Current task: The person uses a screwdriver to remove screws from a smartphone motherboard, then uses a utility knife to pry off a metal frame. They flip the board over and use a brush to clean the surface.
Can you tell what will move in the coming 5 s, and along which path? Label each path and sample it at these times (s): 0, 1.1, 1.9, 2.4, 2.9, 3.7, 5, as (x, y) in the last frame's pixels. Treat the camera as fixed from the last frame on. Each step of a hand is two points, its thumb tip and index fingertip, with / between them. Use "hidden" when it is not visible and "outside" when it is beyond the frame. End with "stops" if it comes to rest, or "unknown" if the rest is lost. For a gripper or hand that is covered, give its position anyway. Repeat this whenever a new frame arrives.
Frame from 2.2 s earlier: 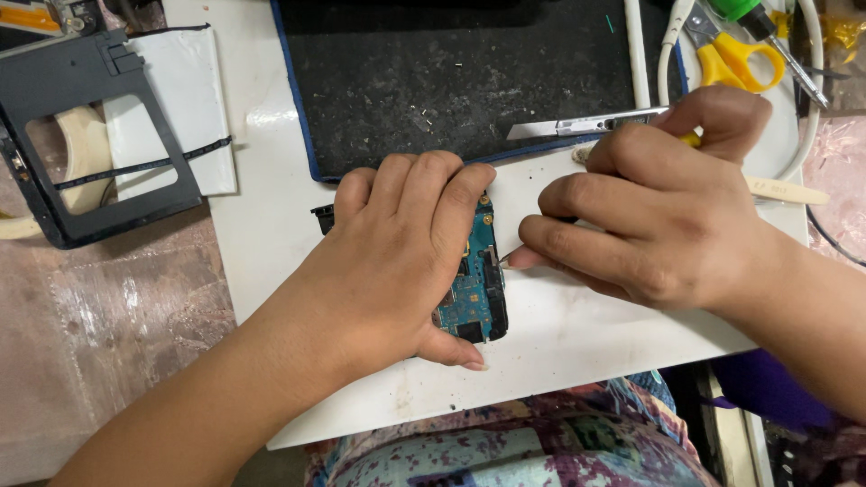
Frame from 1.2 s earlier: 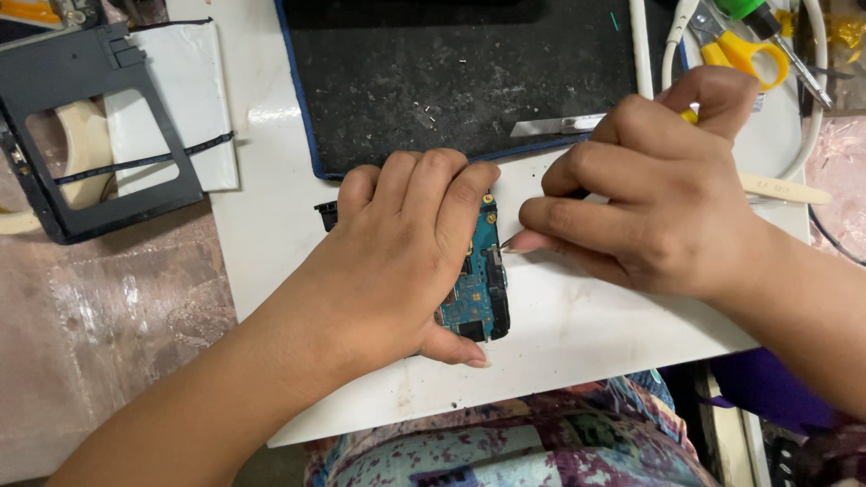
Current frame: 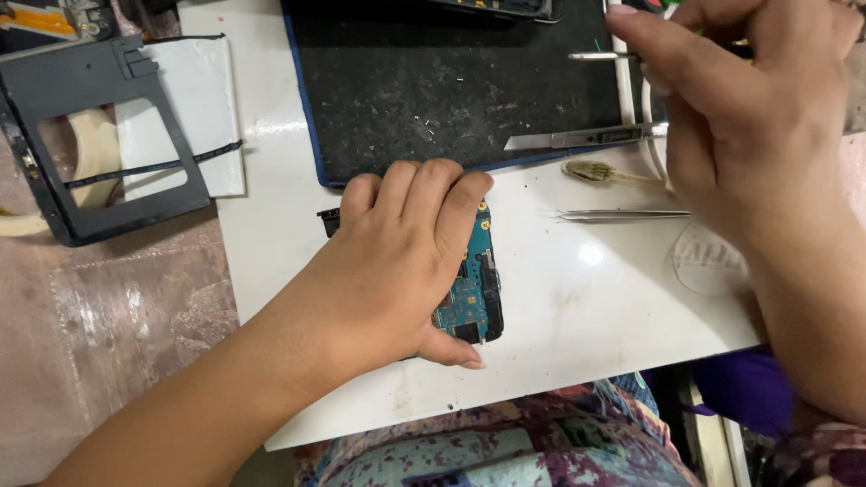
smartphone motherboard in black frame: (425, 273) (425, 266) (427, 263) (430, 263) (429, 264) (433, 269) (443, 272)
black screwdriver with yellow cap: (677, 54) (585, 67) stops
silver utility knife: (620, 135) (681, 257) (628, 263) (617, 258) (602, 258) (612, 272) (750, 125)
small black cover strip: (491, 295) (491, 295) (491, 295) (491, 295) (491, 295) (502, 291) (549, 118)
left hand: (475, 375)/(473, 179) (476, 361)/(492, 175) (483, 353)/(504, 173) (483, 355)/(508, 176) (482, 360)/(507, 177) (481, 365)/(506, 176) (492, 368)/(489, 180)
right hand: (600, 113)/(584, 92) (610, 238)/(594, 219) (539, 260)/(536, 243) (537, 261)/(534, 249) (532, 262)/(532, 251) (520, 292)/(533, 272) (564, 141)/(564, 130)

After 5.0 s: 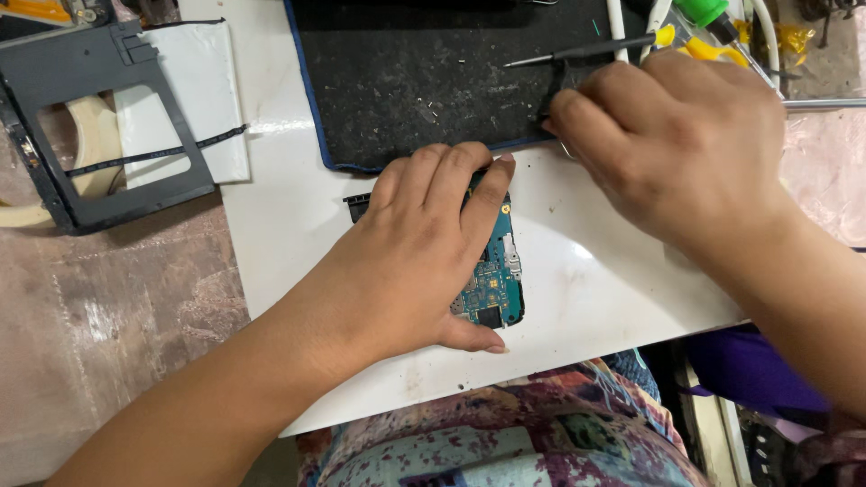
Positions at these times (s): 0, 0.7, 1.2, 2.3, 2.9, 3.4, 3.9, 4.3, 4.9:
smartphone motherboard in black frame: (447, 260) (449, 261) (464, 254) (502, 280) (511, 286) (464, 266) (461, 266) (457, 266) (451, 271)
black screwdriver with yellow cap: (593, 50) (593, 50) (593, 50) (593, 50) (593, 50) (593, 50) (606, 32) (698, 48) (612, 161)
silver utility knife: (765, 106) (712, 242) (665, 245) (657, 241) (652, 234) (643, 224) stops
left hand: (496, 356)/(493, 166) (498, 363)/(507, 148) (499, 369)/(497, 157) (496, 383)/(548, 179) (494, 399)/(556, 184) (495, 362)/(502, 185) (501, 365)/(494, 182) (502, 369)/(485, 184) (497, 365)/(480, 184)
right hand: (570, 125)/(570, 114) (647, 241)/(611, 211) (614, 265)/(586, 238) (615, 251)/(577, 217) (608, 238)/(593, 203) (698, 144)/(694, 122) (641, 34)/(654, 15) (709, 60)/(720, 26) (623, 170)/(665, 92)

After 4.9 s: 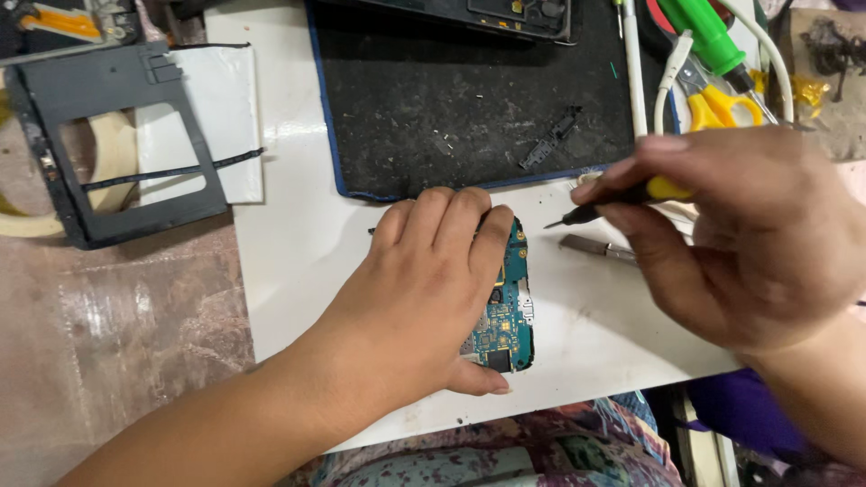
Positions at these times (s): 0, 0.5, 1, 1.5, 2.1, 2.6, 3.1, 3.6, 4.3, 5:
smartphone motherboard in black frame: (457, 295) (461, 291) (463, 292) (462, 292) (462, 291) (458, 298) (455, 313) stops
black screwdriver with yellow cap: (625, 199) (630, 204) (600, 202) (577, 227) (584, 227) (578, 228) (585, 241) (592, 238) (597, 227) (602, 233)
left hand: (500, 391)/(491, 211) (506, 393)/(492, 210) (510, 396)/(494, 209) (501, 393)/(491, 210) (498, 392)/(490, 205) (502, 403)/(491, 208) (505, 268)/(520, 226) (483, 254)/(520, 233) (491, 257)/(521, 229) (520, 249)/(512, 232)
right hand: (634, 207)/(684, 141) (590, 223)/(666, 149) (569, 218)/(649, 148) (584, 234)/(619, 206) (574, 237)/(592, 206) (615, 227)/(592, 203) (620, 241)/(598, 233) (605, 238)/(602, 224) (628, 222)/(609, 189) (598, 236)/(635, 186)

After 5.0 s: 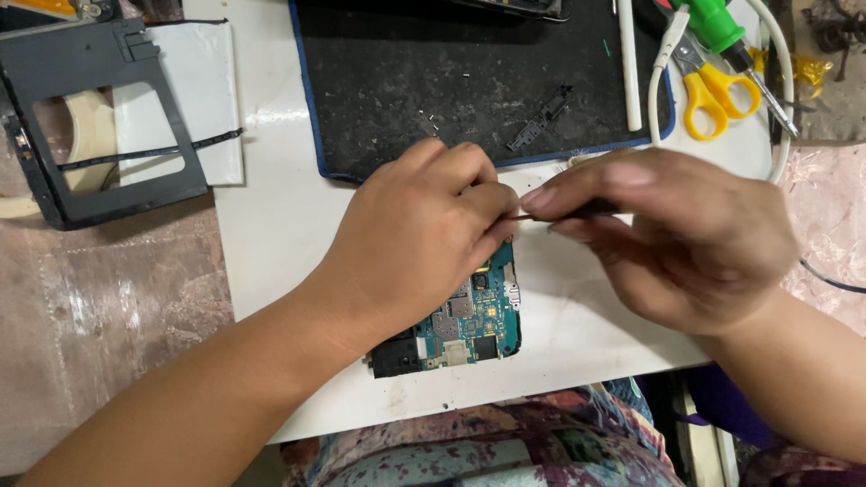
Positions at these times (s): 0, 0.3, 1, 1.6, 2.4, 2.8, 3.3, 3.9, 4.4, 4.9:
black screwdriver with yellow cap: (585, 208) (713, 159) (596, 193) (589, 203) (559, 251) (565, 236) (567, 244) (568, 239) (582, 244) (622, 258)
left hand: (512, 232)/(503, 215) (495, 182)/(484, 168) (500, 295)/(518, 231) (498, 299)/(511, 223) (498, 302)/(509, 216) (498, 301)/(510, 216) (496, 300)/(511, 215) (502, 285)/(501, 234) (522, 257)/(511, 230) (515, 238)/(499, 223)
right hand: (587, 217)/(616, 158) (666, 188)/(818, 90) (582, 211)/(631, 127) (575, 214)/(612, 147) (582, 263)/(569, 264) (582, 252)/(584, 229) (602, 243)/(592, 237) (587, 247)/(586, 242) (587, 276)/(576, 256) (642, 284)/(646, 262)

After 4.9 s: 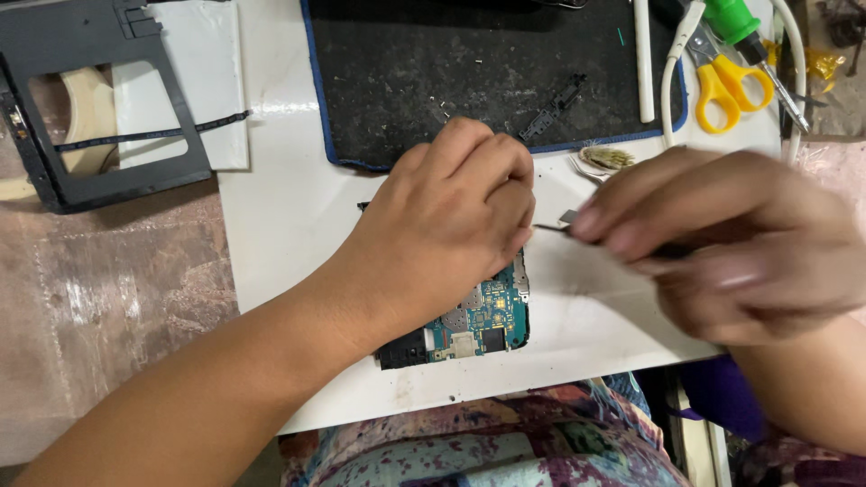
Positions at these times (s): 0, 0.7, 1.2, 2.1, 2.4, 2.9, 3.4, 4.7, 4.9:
smartphone motherboard in black frame: (455, 276) (458, 272) (469, 268) (520, 266) (524, 266) (527, 271) (505, 268) (481, 274) (481, 274)
black screwdriver with yellow cap: (649, 246) (693, 157) (837, 160) (674, 270) (665, 257) (664, 259) (767, 381) (668, 293) (655, 267)
left hand: (529, 227)/(514, 211) (466, 177)/(457, 156) (480, 381)/(501, 173) (535, 375)/(555, 171) (539, 379)/(564, 171) (541, 382)/(565, 175) (528, 376)/(541, 184) (475, 150)/(472, 160) (472, 154)/(470, 161)
right hand: (668, 274)/(678, 251) (687, 174)/(806, 93) (716, 188)/(760, 144) (599, 278)/(581, 251) (606, 273)/(589, 260) (601, 273)/(585, 263) (747, 374)/(721, 339) (651, 294)/(679, 289) (634, 265)/(667, 251)

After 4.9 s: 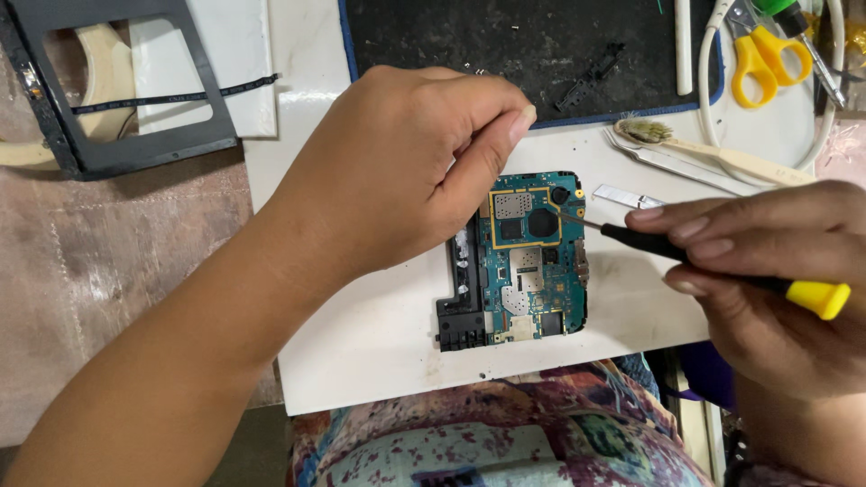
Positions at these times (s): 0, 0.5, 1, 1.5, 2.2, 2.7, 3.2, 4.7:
black screwdriver with yellow cap: (701, 257) (598, 162) (596, 145) (567, 167) (556, 172) (547, 157) (559, 154) (578, 160)
left hand: (515, 128)/(509, 137) (481, 219)/(489, 167) (483, 222)/(484, 184) (483, 219)/(490, 179) (480, 219)/(488, 174) (484, 219)/(487, 165) (490, 222)/(497, 177) (488, 192)/(490, 176)
right hand: (678, 254)/(717, 240) (589, 179)/(637, 97) (590, 157)/(645, 82) (546, 197)/(570, 135) (541, 180)/(553, 145) (562, 163)/(533, 151) (565, 165)/(563, 136) (568, 169)/(573, 104)

